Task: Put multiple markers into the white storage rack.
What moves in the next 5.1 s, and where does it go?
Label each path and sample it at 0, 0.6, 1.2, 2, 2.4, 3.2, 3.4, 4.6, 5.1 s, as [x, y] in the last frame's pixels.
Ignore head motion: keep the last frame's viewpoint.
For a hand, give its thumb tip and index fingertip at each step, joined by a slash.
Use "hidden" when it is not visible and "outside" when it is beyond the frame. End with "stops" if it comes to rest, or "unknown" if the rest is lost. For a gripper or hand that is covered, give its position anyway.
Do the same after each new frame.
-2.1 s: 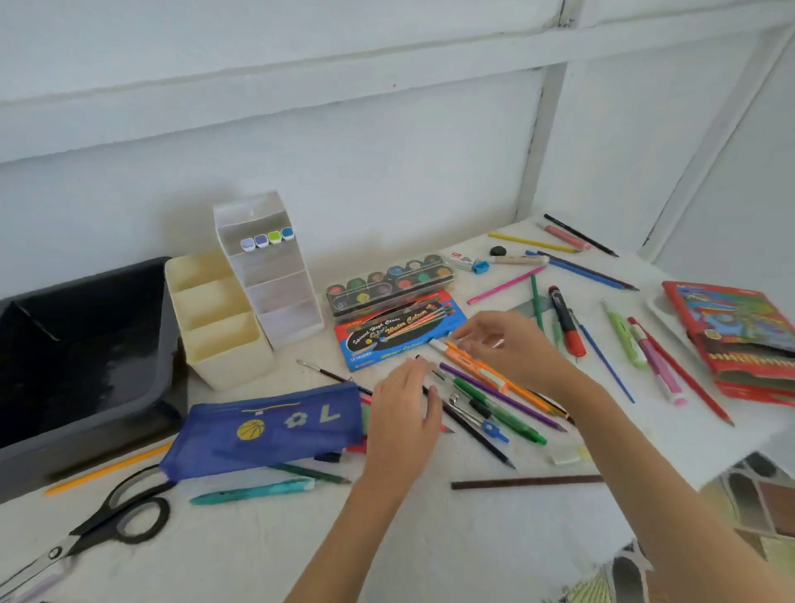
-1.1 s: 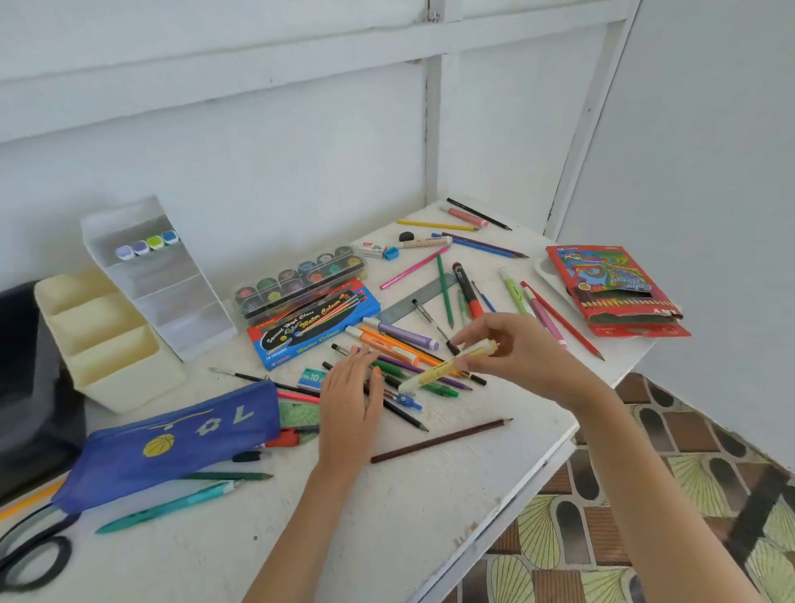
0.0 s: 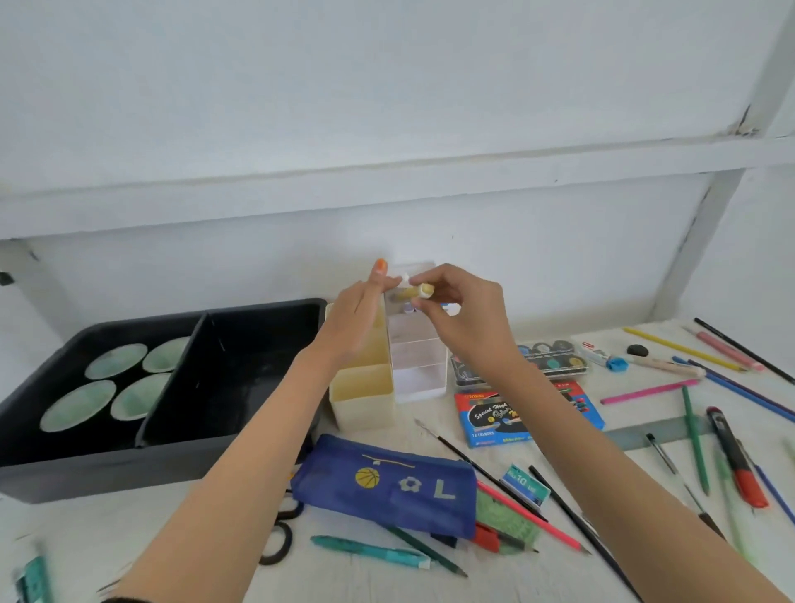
pale yellow marker: [411, 292] [399, 309] stops
orange marker: [599, 470] [599, 470] [599, 470] [599, 470] [576, 446] [603, 428] [546, 406] [396, 340] [397, 340]
purple marker: hidden hidden hidden hidden [633, 471] [640, 416] [588, 399] [424, 337] [413, 338]
left hand: [381, 265]/[407, 278] [387, 266]/[409, 287] [387, 281]/[393, 267] [546, 464]/[565, 449] [660, 511]/[675, 493] [632, 421]/[623, 409] [556, 389]/[561, 369] [391, 344]/[398, 336] [394, 345]/[402, 331]
right hand: [419, 303]/[414, 287] [397, 319]/[394, 317] [407, 322]/[395, 298] [614, 476]/[595, 458] [668, 493]/[671, 480] [673, 399]/[668, 382] [625, 383]/[622, 376] [435, 347]/[425, 324] [417, 344]/[406, 332]

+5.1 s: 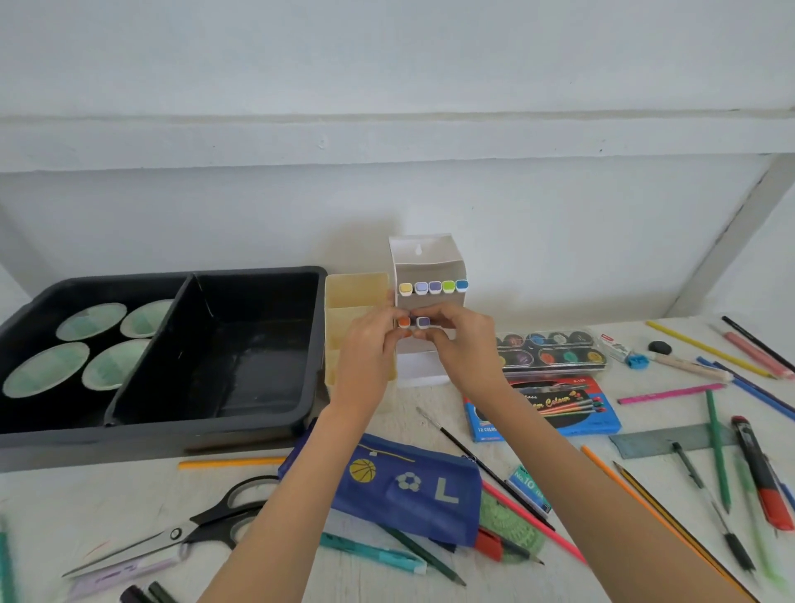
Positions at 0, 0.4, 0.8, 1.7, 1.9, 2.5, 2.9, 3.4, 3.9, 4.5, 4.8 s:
light green marker: outside outside outside outside outside outside [794, 419] [553, 363] [441, 325] [432, 325] [428, 321]
magenta marker: outside outside outside outside outside outside outside [624, 399] [493, 338] [457, 320] [446, 320]
left hand: [400, 328]/[410, 313] [398, 333]/[401, 309] [390, 355]/[385, 297] [790, 520]/outside outside outside [782, 416]/[770, 387] [545, 361]/[543, 346] [431, 334]/[443, 317] [415, 347]/[429, 322] [404, 365]/[420, 331]
right hand: [426, 329]/[415, 314] [418, 327]/[403, 313] [434, 346]/[419, 305] outside outside outside outside [659, 394]/[664, 384] [509, 361]/[510, 353] [459, 324]/[454, 316] [447, 321]/[437, 311]

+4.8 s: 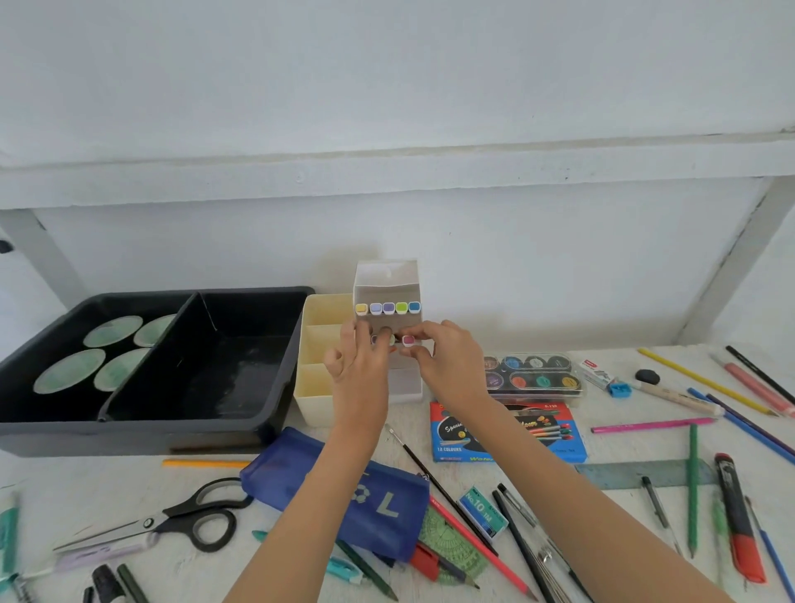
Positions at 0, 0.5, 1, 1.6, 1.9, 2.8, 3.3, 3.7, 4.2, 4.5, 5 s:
beige marker: [678, 398] [678, 398] [678, 398] [678, 398] [678, 396] [763, 404] [559, 368] [441, 346] [422, 347] [416, 338] hidden
left hand: [368, 381]/[383, 349] [368, 370]/[382, 346] [442, 364]/[446, 348] [659, 432]/[648, 404] [655, 433]/[641, 401] [657, 431]/[652, 408] [466, 358]/[479, 334] [372, 274]/[378, 251] [383, 291]/[388, 275] [381, 289]/[387, 279] [382, 287]/[390, 283]
right hand: [406, 340]/[399, 331] [404, 341]/[391, 329] [473, 390]/[455, 358] [755, 477]/[728, 463] [732, 404]/[714, 390] [778, 367]/outside [570, 363]/[571, 358] [441, 361]/[448, 352] [421, 347]/[414, 332] [410, 336]/[413, 327] [425, 358]/[409, 305]

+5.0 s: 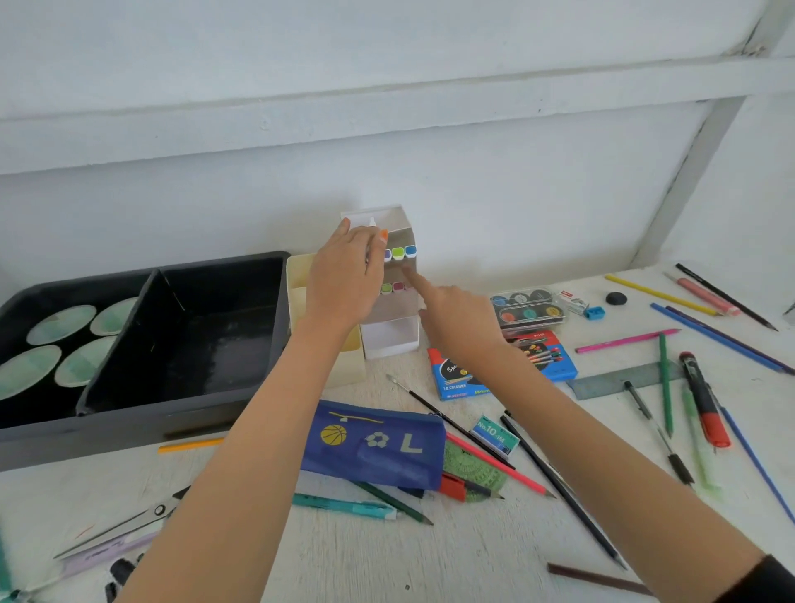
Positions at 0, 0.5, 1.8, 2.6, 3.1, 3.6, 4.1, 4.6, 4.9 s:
salmon pink marker: [703, 293] [703, 293] [719, 280] [668, 295] [471, 328] [396, 320] [370, 322] stops
left hand: [377, 232]/[381, 231] [466, 251]/[457, 230] [661, 359]/[646, 349] [593, 340]/[611, 327] [352, 274]/[370, 255] [364, 243]/[369, 245] [367, 237]/[362, 263] [370, 233]/[363, 279] [371, 243]/[369, 283]
right hand: [425, 302]/[403, 251] [542, 373]/[523, 357] [739, 291]/[731, 297] [688, 273]/[677, 282] [490, 318]/[500, 315] [402, 332]/[405, 322] [363, 330]/[362, 321] [363, 323]/[357, 315] [370, 330]/[361, 311]

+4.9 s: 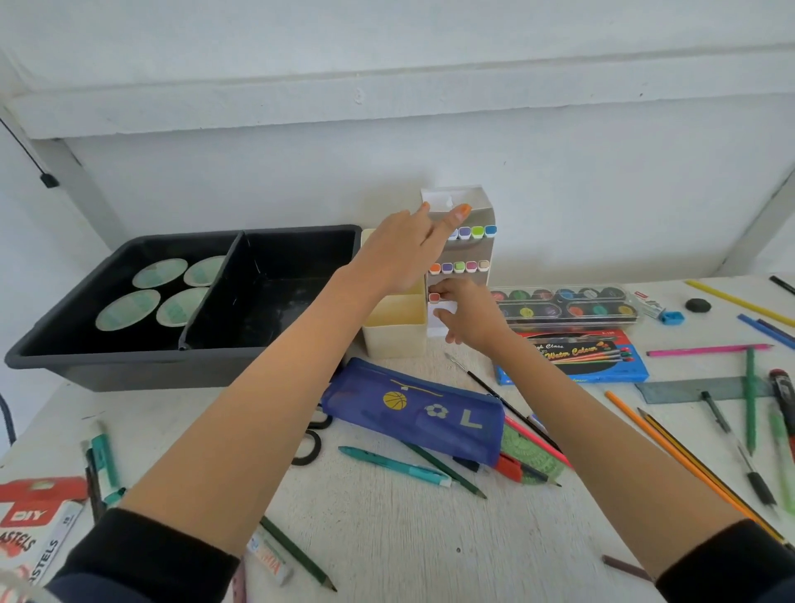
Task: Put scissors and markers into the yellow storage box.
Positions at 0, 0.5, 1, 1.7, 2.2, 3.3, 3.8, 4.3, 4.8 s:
blue pencil pouch: [414, 409] [414, 406] [423, 419] [469, 587] [483, 590] [497, 579] stops
teal marker: [103, 460] [103, 460] [103, 460] [103, 460] [103, 460] [103, 460] [103, 460] [96, 456] [153, 462]
left hand: [457, 217]/[448, 258] [336, 358]/[348, 351] [324, 402]/[327, 388] [394, 580]/[377, 541] outside/[402, 556] outside outside [85, 485]/[130, 458] [124, 479]/[120, 478]
right hand: [437, 307]/[429, 287] [493, 397]/[494, 380] [509, 428]/[511, 390] [572, 582]/[561, 547] [592, 600]/[575, 550] outside [213, 524]/[197, 511] [223, 453]/[223, 435] [215, 454]/[219, 443]

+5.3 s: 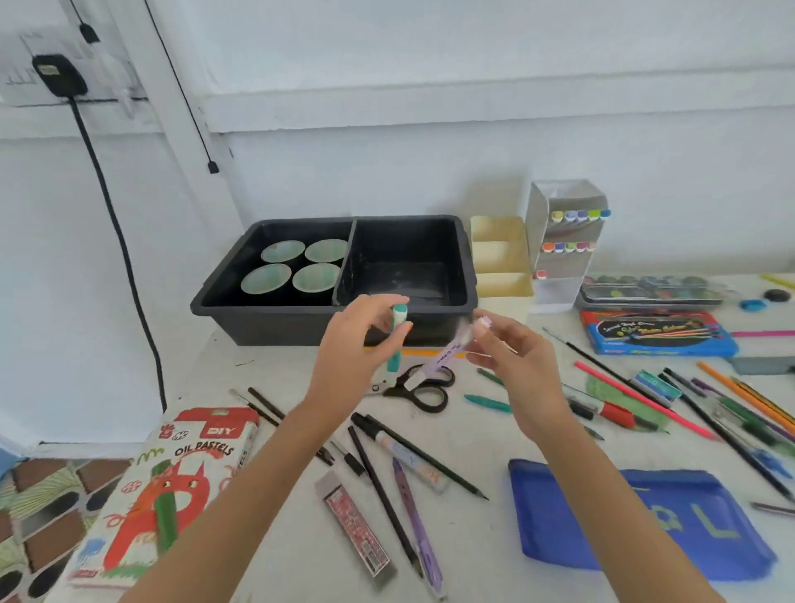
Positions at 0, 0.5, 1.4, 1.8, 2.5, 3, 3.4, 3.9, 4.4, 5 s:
teal marker: [397, 336] [558, 260] [552, 274] stops
pale lavender marker: [445, 353] [600, 278] [574, 275] [561, 277] stops
black-handled scissors: [395, 388] [395, 388] [395, 388] [395, 388] [395, 388] [395, 388] [400, 382] [496, 336] [577, 170] [502, 194]
left hand: [405, 325]/[405, 303] [567, 264]/[552, 260] [555, 277]/[559, 269] [556, 277]/[559, 271] [531, 309]/[536, 293] [375, 391]/[340, 377] [366, 398]/[337, 382] [382, 363]/[359, 348] [498, 284]/[465, 251] [480, 284]/[464, 243]
right hand: [477, 325]/[472, 313] [621, 284]/[628, 273] [573, 280]/[571, 271] [560, 280]/[556, 271] [576, 289]/[566, 267] [439, 373]/[445, 360] [430, 388]/[443, 357] [511, 307]/[515, 284] [604, 130]/[621, 114] [510, 167]/[520, 151]

